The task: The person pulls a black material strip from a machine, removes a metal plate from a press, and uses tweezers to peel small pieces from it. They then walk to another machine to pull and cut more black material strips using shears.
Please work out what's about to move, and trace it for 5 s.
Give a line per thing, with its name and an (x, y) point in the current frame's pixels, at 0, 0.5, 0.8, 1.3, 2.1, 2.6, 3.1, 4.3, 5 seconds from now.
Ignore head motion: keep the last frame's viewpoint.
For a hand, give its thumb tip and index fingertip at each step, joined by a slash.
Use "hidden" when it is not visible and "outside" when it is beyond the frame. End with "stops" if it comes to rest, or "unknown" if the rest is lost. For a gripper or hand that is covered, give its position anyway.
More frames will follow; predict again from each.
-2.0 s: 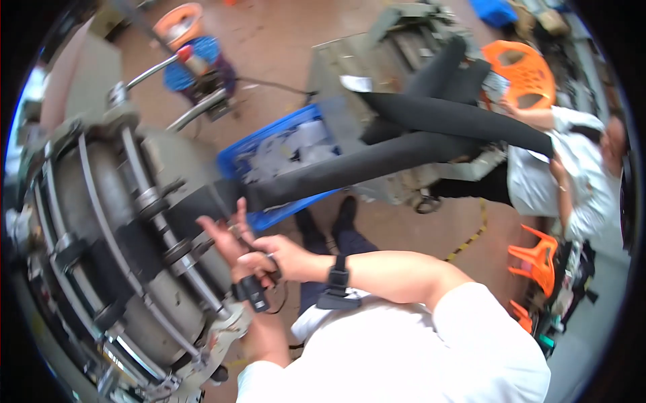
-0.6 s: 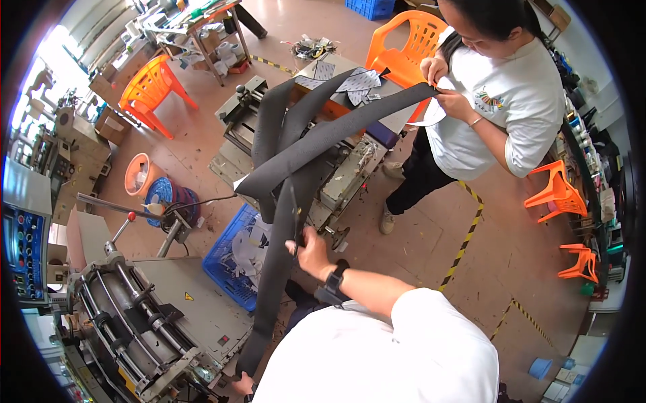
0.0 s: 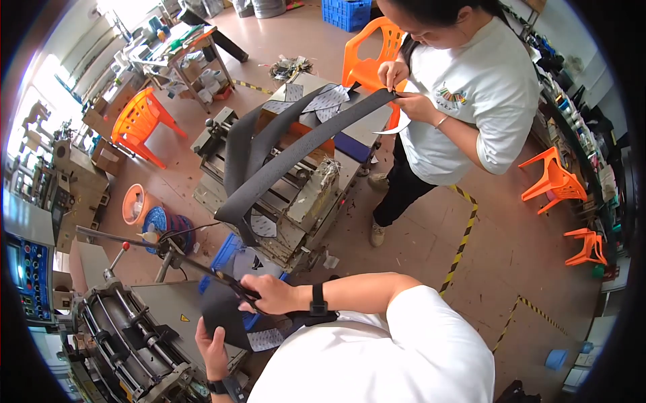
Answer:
large black shears: (224, 279) (176, 247) (133, 184) (231, 168) (362, 294) (372, 302) (386, 315) stops
black material strip: (224, 314) (214, 317) (185, 263) (196, 185) (261, 142) (268, 169) (259, 173) (261, 173) (263, 167)
left hand: (219, 324)/(213, 311) (212, 323)/(207, 310) (232, 287)/(234, 284) (184, 184)/(186, 177) (262, 83)/(269, 74) (272, 146)/(267, 139) (262, 194)/(241, 171) (255, 230)/(230, 216) (256, 232)/(232, 217)
right hand: (242, 307)/(244, 290) (192, 286)/(194, 268) (165, 226)/(171, 204) (249, 198)/(258, 181) (354, 315)/(361, 312) (362, 320)/(370, 319) (378, 336)/(387, 335) stops

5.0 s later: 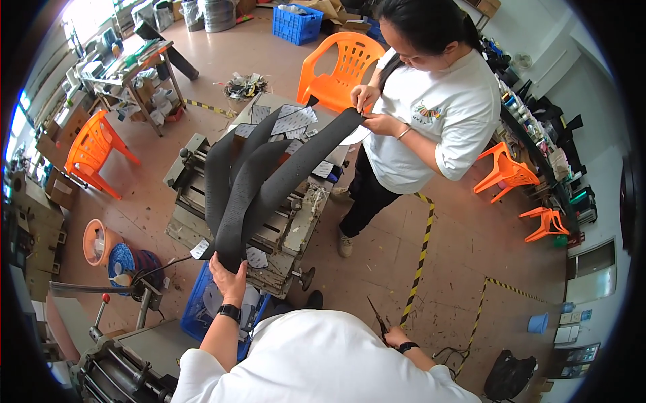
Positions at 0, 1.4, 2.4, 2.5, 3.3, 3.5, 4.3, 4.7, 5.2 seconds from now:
large black shears: (380, 320) (374, 318) (374, 321) (374, 321) (371, 316) (369, 316) (373, 324) (376, 289) (350, 254)
black material strip: (242, 196) (239, 206) (243, 201) (243, 201) (240, 204) (238, 203) (243, 197) (250, 201) (286, 220)
left hand: (243, 264)/(215, 253) (244, 269)/(213, 256) (244, 263)/(214, 246) (244, 262)/(214, 246) (244, 270)/(213, 255) (241, 253)/(212, 237) (257, 183)/(231, 172) (255, 213)/(235, 193) (285, 280)/(260, 246)
right hand: (381, 338)/(385, 335) (378, 333)/(380, 333) (374, 334)/(378, 334) (374, 333)/(378, 333) (372, 331)/(376, 330) (372, 331)/(374, 330) (373, 338)/(378, 337) (368, 305)/(372, 304) (344, 274)/(348, 273)

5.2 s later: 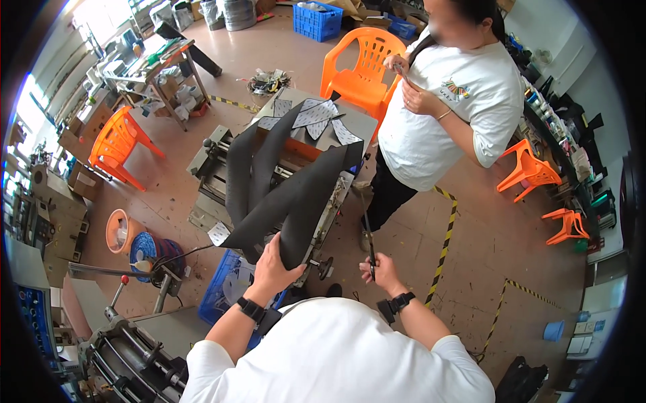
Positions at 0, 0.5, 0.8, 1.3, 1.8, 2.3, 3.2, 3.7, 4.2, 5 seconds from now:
large black shears: (369, 244) (356, 249) (377, 261) (398, 311) (397, 305) (402, 303) (403, 295) (394, 294) (386, 298) (386, 298)
black material strip: (278, 203) (278, 203) (278, 203) (278, 203) (278, 203) (278, 203) (269, 213) (260, 211) (278, 214) (279, 207)
left hand: (302, 267)/(280, 231) (279, 271)/(257, 238) (288, 263)/(264, 233) (293, 217)/(282, 210) (294, 211)/(292, 221) (299, 216)/(295, 221) (246, 249)/(242, 246) (248, 248)/(246, 245) (249, 272)/(242, 266) (260, 248)/(254, 239)
right hand: (362, 264)/(366, 264) (347, 257)/(351, 256) (367, 279)/(371, 278) (393, 327)/(396, 328) (396, 321)/(396, 323) (400, 321)/(402, 322) (403, 318)/(408, 317) (397, 317)/(402, 315) (384, 316)/(389, 316) (383, 315)/(388, 316)

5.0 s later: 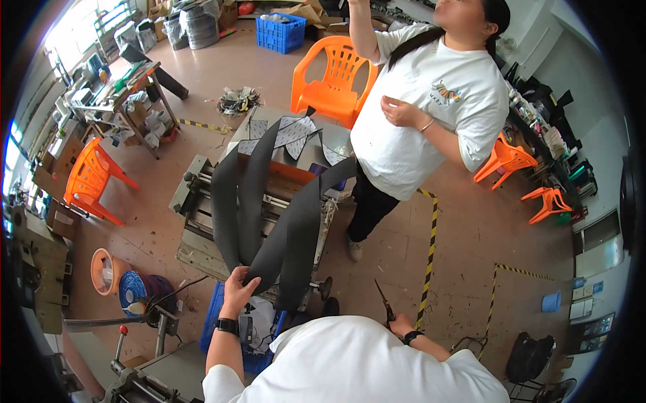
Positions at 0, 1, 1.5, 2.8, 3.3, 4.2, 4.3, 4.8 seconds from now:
large black shears: (387, 305) (390, 313) (371, 257) (347, 256) (342, 260) stops
black material strip: (301, 242) (303, 252) (315, 255) (318, 280) (314, 285) stops
left hand: (258, 280)/(250, 271) (296, 242)/(297, 245) (311, 261)/(311, 262) (313, 258)/(317, 249) (305, 249)/(310, 244) (302, 244)/(308, 240) stops
right hand: (387, 322)/(392, 322) (389, 329)/(394, 330) (360, 279)/(368, 278) (340, 293)/(346, 283) (338, 299)/(344, 288) stops

